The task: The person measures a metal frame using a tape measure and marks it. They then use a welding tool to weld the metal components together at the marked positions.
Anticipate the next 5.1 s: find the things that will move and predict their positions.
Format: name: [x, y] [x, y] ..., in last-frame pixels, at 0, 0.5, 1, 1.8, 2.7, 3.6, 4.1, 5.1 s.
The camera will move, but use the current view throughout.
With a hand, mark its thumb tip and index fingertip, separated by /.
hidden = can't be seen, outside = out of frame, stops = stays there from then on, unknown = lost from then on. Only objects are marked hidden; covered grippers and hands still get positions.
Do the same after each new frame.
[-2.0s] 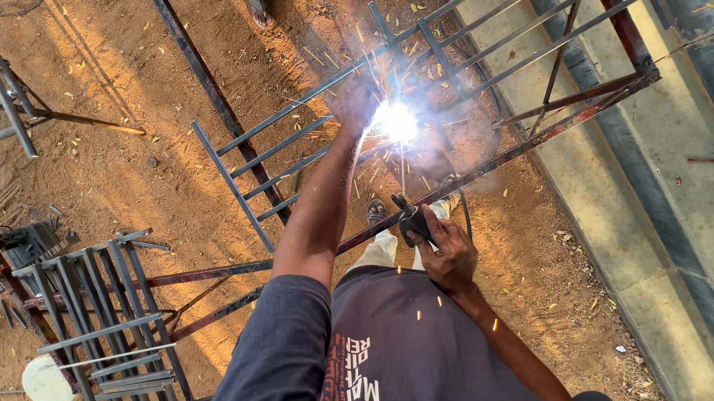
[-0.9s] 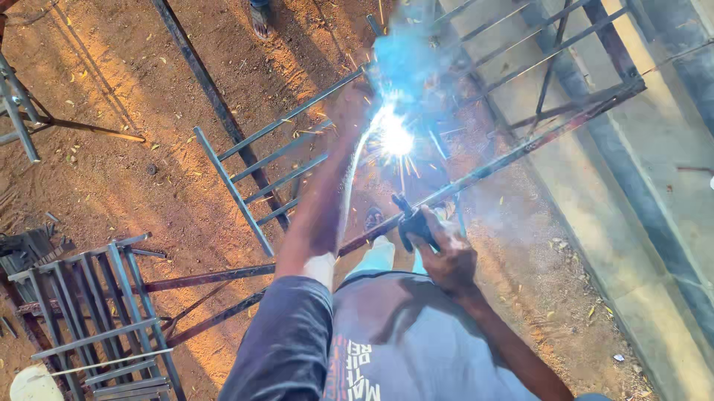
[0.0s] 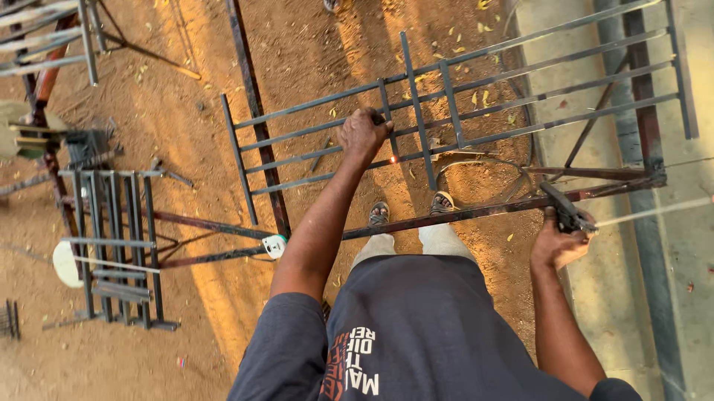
black welding electrode holder with rod: [567, 212] [540, 211] stops
white and green tape measure: [274, 246] [273, 242] [273, 240] [533, 118] [561, 53] [563, 60] stops
longer loose square steel bar: [418, 110] [418, 110] [418, 110] [418, 110] [404, 123] [406, 129] stops
short square steel crosspiece: [452, 105] [452, 105] [452, 105] [452, 105] [438, 121] stops
left hand: [393, 126]/[383, 122] [301, 230]/[258, 226] [294, 235]/[270, 238] [359, 124]/[370, 132] [443, 132]/[428, 125] [444, 140]/[439, 137] stops
right hand: [551, 200]/[587, 205] [529, 220]/[566, 223] [401, 201]/[403, 193] [525, 132]/[513, 116] [550, 74]/[544, 67] [553, 83]/[545, 75] [552, 83]/[544, 75] [545, 81]/[543, 75]

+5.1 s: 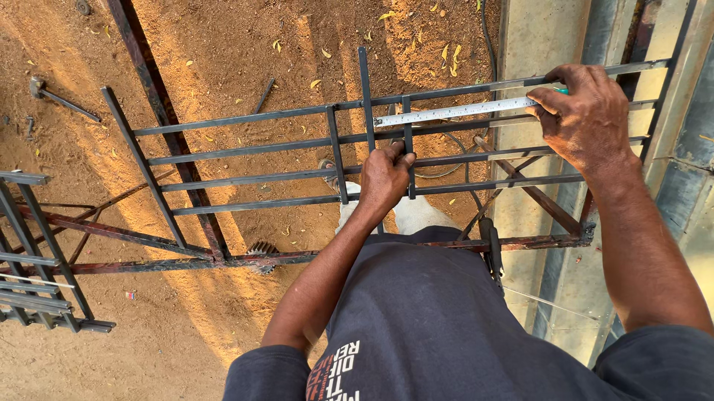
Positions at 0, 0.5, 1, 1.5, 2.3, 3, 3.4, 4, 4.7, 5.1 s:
white and green tape measure: [559, 96] [582, 101] [573, 170] [544, 172] [541, 171] [541, 170] [559, 165] [566, 100] [557, 95] [555, 94]
right hand: [535, 107]/[535, 101] [555, 112]/[553, 108] [555, 181]/[552, 174] [530, 185]/[523, 175] [524, 185]/[520, 173] [523, 184]/[518, 171] [538, 179]/[536, 170] [547, 113]/[543, 107] [538, 108]/[535, 102] [537, 107]/[534, 102]

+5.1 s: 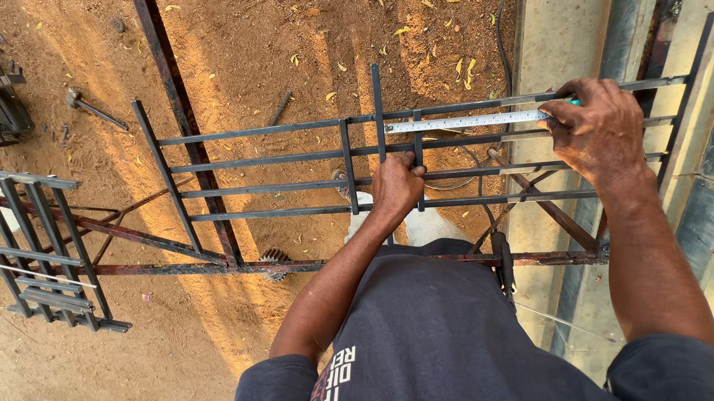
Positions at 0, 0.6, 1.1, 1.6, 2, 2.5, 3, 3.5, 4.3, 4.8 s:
white and green tape measure: [570, 107] [570, 104] [569, 104] [568, 105] [620, 165] [550, 188] [550, 188] [474, 224] [439, 213] [442, 214]
right hand: [552, 121]/[549, 115] [552, 118]/[549, 110] [551, 119]/[549, 111] [551, 119]/[549, 111] [588, 177]/[589, 161] [538, 197]/[530, 185] [537, 199]/[530, 185] [448, 221]/[456, 205] [421, 207]/[414, 200] [421, 207]/[415, 199]

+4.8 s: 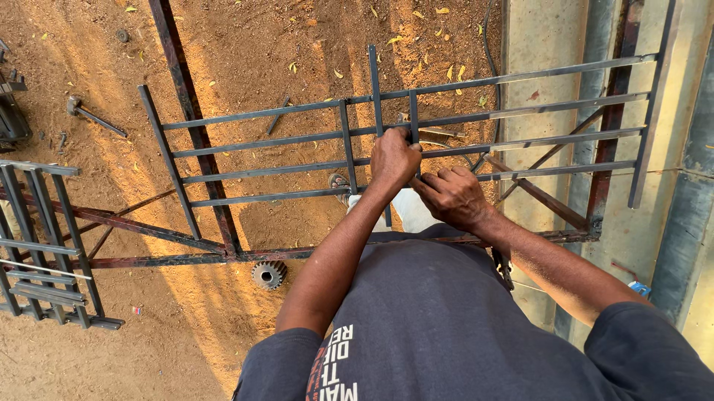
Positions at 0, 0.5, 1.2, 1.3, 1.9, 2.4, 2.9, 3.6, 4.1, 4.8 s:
black welding electrode holder with rod: [502, 266] [502, 266] [502, 266] [502, 266] [502, 266] [502, 266] [502, 266] [506, 258] [518, 256] [540, 262]
white and green tape measure: [440, 189] [440, 188] [458, 191] [466, 188] [345, 224] [218, 256] [210, 261] stops
longer loose square steel bar: [379, 134] [380, 133] [381, 129] [381, 130] [387, 133] [394, 135] [394, 135] [373, 128] [369, 126] [375, 131]
short square steel crosspiece: [415, 137] [415, 138] [415, 134] [416, 133] [423, 132] [430, 130] [430, 130] [409, 128] [404, 126] [409, 129]
left hand: [415, 148]/[411, 139] [416, 148]/[411, 140] [415, 143]/[412, 135] [418, 139]/[411, 135] [370, 225]/[350, 197] [238, 248]/[210, 237] [260, 235]/[236, 221] [406, 148]/[397, 103] [397, 141]/[396, 97] [406, 170]/[417, 152]
right hand: [419, 187]/[413, 180] [420, 187]/[413, 179] [431, 190]/[438, 167] [439, 184]/[452, 165] [380, 215]/[372, 200] [350, 256]/[357, 228] [478, 235]/[477, 236] [497, 216]/[486, 201] [497, 228]/[500, 215] [518, 229]/[523, 226]

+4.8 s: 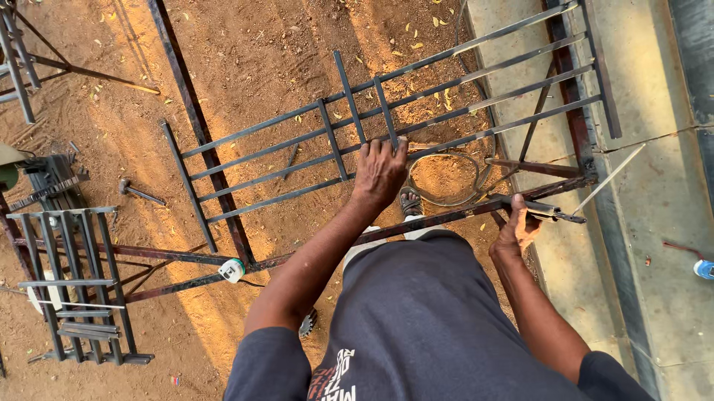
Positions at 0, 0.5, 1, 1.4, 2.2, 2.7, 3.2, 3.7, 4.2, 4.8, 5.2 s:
black welding electrode holder with rod: [535, 208] [536, 207] [538, 209] [538, 207] [539, 208] [508, 176] [436, 135] [435, 128] [435, 130] stops
left hand: [395, 158]/[400, 140] [395, 159]/[398, 156] [395, 158]/[398, 157] [394, 158]/[394, 157] [398, 158]/[399, 147] [388, 128]/[378, 99] [391, 130]/[383, 112] [381, 123]/[381, 122] [379, 123]/[380, 122] [380, 125]/[381, 126] [381, 128]/[380, 129]
right hand: [518, 196]/[526, 197] [517, 196]/[522, 197] [516, 196]/[523, 197] [516, 195]/[520, 196] [517, 195]/[525, 195] [503, 166]/[506, 156] [400, 169]/[450, 120] [396, 170]/[447, 119] [393, 172]/[445, 121] stops

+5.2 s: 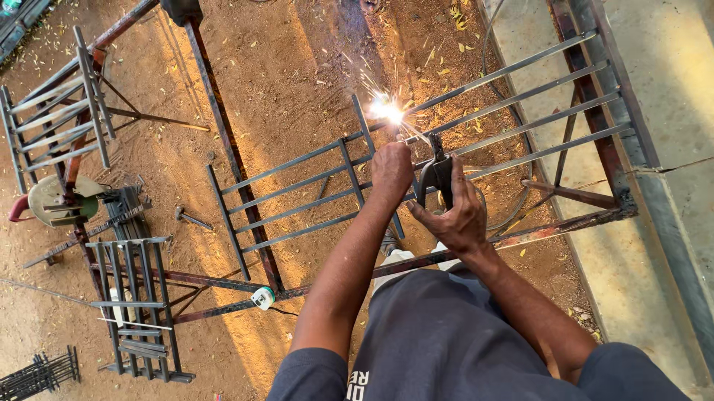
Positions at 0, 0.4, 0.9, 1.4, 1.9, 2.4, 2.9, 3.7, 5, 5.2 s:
black welding electrode holder with rod: [438, 175] [440, 175] [442, 175] [461, 177] [501, 256] [421, 282] [415, 271] [416, 270] [408, 268] [407, 268]
short square steel crosspiece: [405, 157] [404, 156] [404, 157] [407, 159] [413, 147] [422, 143] [419, 142] [417, 142] hidden hidden
left hand: [403, 160]/[403, 161] [404, 153]/[402, 158] [407, 162]/[402, 160] [409, 157]/[403, 153] [409, 137]/[410, 138] [426, 137]/[427, 134] [424, 140]/[427, 134] [425, 134]/[426, 135] [430, 111]/[431, 117] [431, 125]/[429, 122]
right hand: [409, 210]/[461, 158] [411, 208]/[463, 156] [413, 208]/[462, 156] [427, 203]/[467, 164] [470, 268]/[506, 245] [420, 294]/[436, 273] [413, 282]/[430, 258] [412, 279]/[429, 257] [404, 277]/[423, 254] [404, 277]/[422, 253]

